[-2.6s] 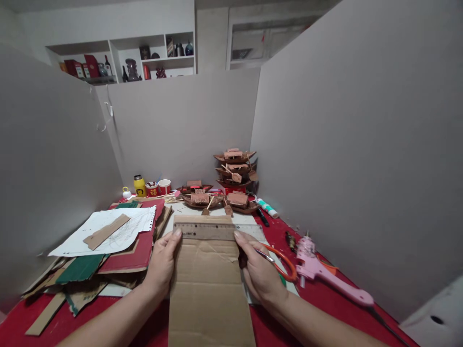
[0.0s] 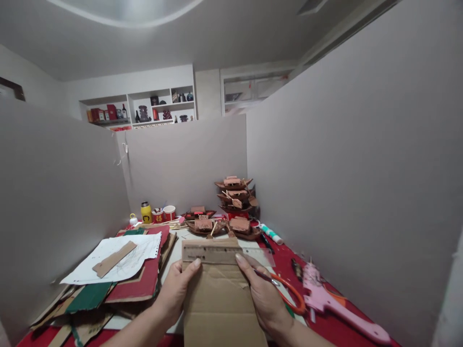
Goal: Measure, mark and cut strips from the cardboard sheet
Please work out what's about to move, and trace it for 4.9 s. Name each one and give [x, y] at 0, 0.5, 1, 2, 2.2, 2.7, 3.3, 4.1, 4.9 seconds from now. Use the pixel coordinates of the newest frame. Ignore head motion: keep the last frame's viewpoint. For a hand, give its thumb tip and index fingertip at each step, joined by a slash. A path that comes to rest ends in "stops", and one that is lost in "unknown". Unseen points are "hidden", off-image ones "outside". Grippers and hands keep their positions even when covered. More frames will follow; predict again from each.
long brown cardboard sheet: [218, 300] [222, 307] [221, 307] [219, 308] [220, 307] [220, 307] [219, 308] [210, 307] [211, 310]
clear plastic ruler: [226, 255] [225, 256] [227, 257] [223, 258] [223, 259] [224, 261] [220, 259] [219, 259] [217, 260]
red pen: [265, 277] [265, 276] [267, 274] [264, 263] [265, 264] [266, 263] [264, 264] hidden [255, 250]
left hand: [202, 259]/[208, 261] [200, 258]/[202, 258] [197, 255]/[202, 257] [195, 257]/[203, 257] [196, 257]/[203, 259] [197, 261]/[203, 262] [196, 256]/[201, 258] [195, 254]/[197, 254] [196, 255]/[197, 256]
right hand: [238, 255]/[228, 250] [239, 257]/[228, 254] [241, 253]/[233, 249] [251, 245]/[240, 245] [247, 246]/[238, 246] [248, 247]/[239, 246] [253, 246]/[240, 244] unknown

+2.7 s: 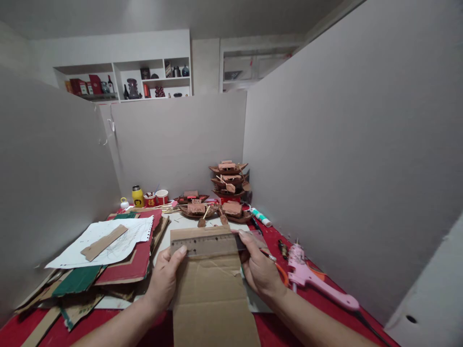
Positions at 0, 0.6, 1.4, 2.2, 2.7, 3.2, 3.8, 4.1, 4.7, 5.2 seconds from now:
long brown cardboard sheet: [210, 289] [209, 289] [200, 288] [202, 290] [205, 298] [206, 295] [206, 295] [206, 294] [200, 293] [198, 292]
clear plastic ruler: [216, 245] [212, 243] [210, 243] [208, 244] [209, 251] [210, 250] [212, 252] [212, 253] [208, 259] [207, 260]
red pen: [257, 246] [255, 246] hidden [246, 234] [248, 238] [248, 238] [248, 240] [248, 240] [247, 247] [247, 249]
left hand: [188, 246]/[195, 246] [187, 241]/[192, 242] [186, 239]/[188, 238] [187, 240]/[188, 240] [192, 248]/[192, 248] [191, 250]/[194, 253] [197, 265]/[197, 260] [197, 267]/[198, 261] [192, 260]/[198, 260] [189, 261]/[197, 263]

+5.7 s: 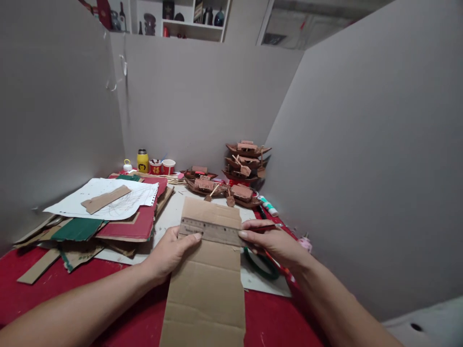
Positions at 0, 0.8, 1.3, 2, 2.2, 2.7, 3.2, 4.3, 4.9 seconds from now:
clear plastic ruler: [218, 234] [220, 234] [224, 230] [227, 227] [226, 227] [223, 232] [217, 219] [223, 223] [231, 224]
red pen: [262, 227] [262, 226] [266, 223] [267, 223] [268, 223] [265, 225] [260, 207] [266, 242] [270, 247]
left hand: [206, 234]/[208, 235] [200, 224]/[204, 235] [194, 217]/[199, 230] [208, 250]/[214, 242] [208, 247]/[212, 242] [200, 226]/[205, 240] [195, 217]/[199, 225] [195, 220]/[199, 226] [199, 226]/[202, 230]
right hand: [239, 233]/[241, 230] [241, 234]/[242, 230] [245, 229]/[246, 224] [246, 227]/[246, 224] [246, 228]/[246, 225] [244, 232]/[245, 227] [272, 197]/[258, 205] [246, 222]/[237, 225] [247, 222]/[236, 218]

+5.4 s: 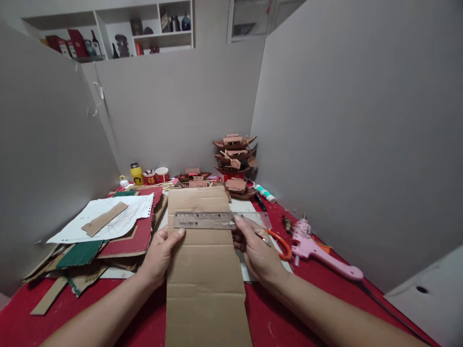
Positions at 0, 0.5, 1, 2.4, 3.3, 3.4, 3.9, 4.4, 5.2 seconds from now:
long brown cardboard sheet: [204, 260] [205, 262] [206, 263] [202, 262] [214, 262] [216, 262] [217, 264] [215, 267] [214, 270]
clear plastic ruler: [220, 221] [218, 223] [215, 227] [213, 230] [225, 225] [227, 223] [228, 220] [224, 225] [222, 229]
red pen: [258, 234] [257, 234] [256, 239] [257, 246] [261, 239] [261, 235] [261, 233] [258, 237] [255, 238]
left hand: [188, 230]/[189, 229] [192, 240]/[192, 230] [191, 233]/[191, 229] [188, 228]/[188, 225] [190, 249]/[197, 232] [186, 251]/[197, 232] [179, 236]/[185, 226] [184, 231]/[188, 230] [189, 233]/[192, 238]
right hand: [234, 216]/[228, 222] [233, 218]/[224, 222] [232, 221]/[222, 221] [233, 225]/[224, 225] [233, 220]/[228, 219] [234, 219]/[230, 217] [234, 217]/[230, 213] [231, 221]/[227, 218] [229, 223]/[222, 221]

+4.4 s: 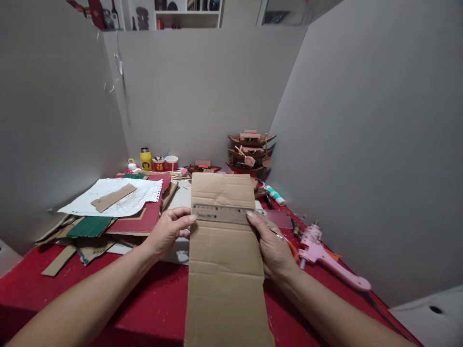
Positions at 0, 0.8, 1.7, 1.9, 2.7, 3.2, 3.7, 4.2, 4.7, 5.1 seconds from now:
long brown cardboard sheet: [225, 255] [223, 258] [223, 258] [221, 259] [220, 258] [210, 255] [215, 252] [212, 253] [209, 257] [208, 258]
clear plastic ruler: [239, 216] [236, 220] [236, 218] [235, 217] [233, 217] [227, 212] [233, 200] [230, 201] [225, 207] [223, 208]
red pen: [273, 232] [270, 233] [271, 232] [270, 234] [270, 232] [274, 219] [285, 213] [284, 216] [273, 217] [270, 218]
left hand: [197, 216]/[199, 216] [202, 219]/[203, 225] [202, 220]/[202, 227] [198, 214]/[194, 231] [200, 215]/[203, 220] [193, 210]/[197, 213] [203, 223]/[205, 217] [202, 229]/[199, 209] [200, 225]/[199, 205] [198, 226]/[198, 205]
right hand: [246, 213]/[240, 210] [244, 215]/[235, 213] [244, 213]/[234, 212] [244, 213]/[235, 212] [246, 212]/[238, 212] [260, 204]/[252, 205] [273, 198]/[264, 200] [272, 199]/[263, 202] [264, 204]/[256, 206] [259, 206]/[251, 207]

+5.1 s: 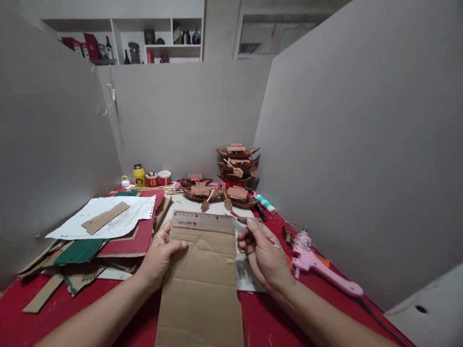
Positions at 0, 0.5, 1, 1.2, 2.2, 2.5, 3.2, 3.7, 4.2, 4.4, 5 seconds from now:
long brown cardboard sheet: [202, 277] [201, 277] [200, 278] [202, 279] [213, 278] [208, 276] [213, 273] [209, 272] stops
clear plastic ruler: [214, 223] [213, 224] [212, 225] [215, 225] [232, 220] [227, 224] [225, 227] [224, 230] stops
red pen: [258, 230] [256, 232] [254, 232] [258, 235] [269, 240] [267, 245] [264, 244] [265, 248] stops
left hand: [190, 243]/[190, 221] [186, 226]/[188, 217] [186, 226]/[185, 216] [186, 226]/[184, 215] [199, 243]/[204, 237] [197, 239]/[199, 233] [200, 247]/[205, 239] [196, 242]/[199, 230] [194, 234]/[198, 232] stops
right hand: [247, 219]/[241, 220] [246, 221]/[241, 223] [247, 221]/[240, 222] [242, 222]/[235, 221] [247, 219]/[240, 219] [242, 223]/[235, 224] [240, 224]/[233, 222] [238, 227]/[231, 227] stops

